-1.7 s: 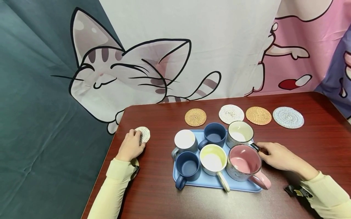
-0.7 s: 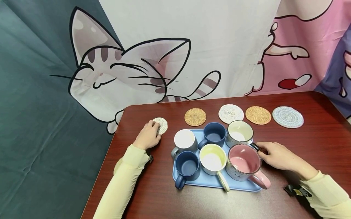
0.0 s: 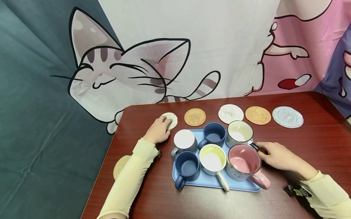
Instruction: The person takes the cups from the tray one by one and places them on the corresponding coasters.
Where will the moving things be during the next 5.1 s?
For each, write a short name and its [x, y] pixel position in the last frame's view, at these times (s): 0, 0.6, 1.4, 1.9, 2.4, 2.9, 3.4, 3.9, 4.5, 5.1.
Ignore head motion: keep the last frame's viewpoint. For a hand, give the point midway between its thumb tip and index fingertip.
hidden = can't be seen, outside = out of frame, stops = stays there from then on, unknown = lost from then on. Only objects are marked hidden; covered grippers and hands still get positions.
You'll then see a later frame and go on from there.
left hand: [169, 125] [173, 122] [175, 121] [175, 121] [170, 123] [157, 130] [145, 143] [137, 155] [132, 166] [132, 167]

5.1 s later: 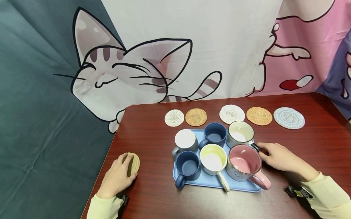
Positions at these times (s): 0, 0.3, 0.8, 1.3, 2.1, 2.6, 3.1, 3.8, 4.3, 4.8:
pale tan woven coaster: [129, 165] [132, 160] [139, 149] [146, 136] [153, 124] [154, 120] stops
left hand: [133, 165] [136, 161] [143, 149] [149, 137] [157, 123] [158, 119] stops

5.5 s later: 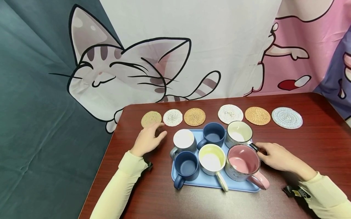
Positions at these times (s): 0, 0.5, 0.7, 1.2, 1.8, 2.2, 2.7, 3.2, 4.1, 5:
grey mug with white interior: [185, 142] [185, 142] [185, 142] [185, 142] [185, 142] [185, 141] [186, 140] [181, 135] [160, 119] [148, 114]
left hand: [164, 129] [170, 144] [171, 150] [175, 157] [175, 155] [174, 155] [174, 152] [169, 145] [150, 129] [140, 123]

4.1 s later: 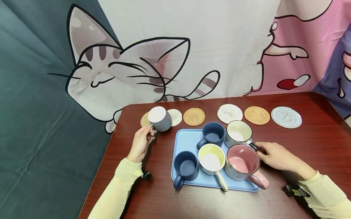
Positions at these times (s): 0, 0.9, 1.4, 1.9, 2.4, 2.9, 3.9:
grey mug with white interior: [160, 119] [147, 114] stops
left hand: [150, 129] [139, 124] [139, 124] [140, 123] [134, 123] [138, 130] [170, 168]

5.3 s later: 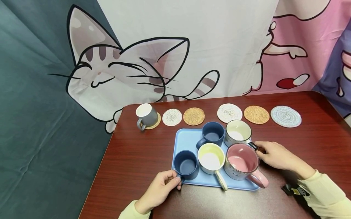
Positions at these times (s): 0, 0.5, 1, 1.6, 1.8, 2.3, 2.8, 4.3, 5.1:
dark blue mug: [186, 165] [185, 162] [183, 158] [177, 133] [174, 125] [169, 113] stops
left hand: [178, 184] [176, 177] [174, 170] [169, 144] [167, 136] [165, 122] [165, 118] [161, 119] [171, 126]

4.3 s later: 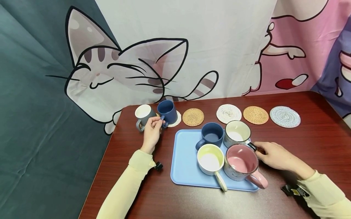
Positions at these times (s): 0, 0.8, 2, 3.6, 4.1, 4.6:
dark blue mug: [212, 134] [212, 134] [212, 134] [210, 133] [206, 128] [200, 119]
left hand: [160, 120] [171, 127] [200, 145] [197, 142] [193, 135] [189, 126]

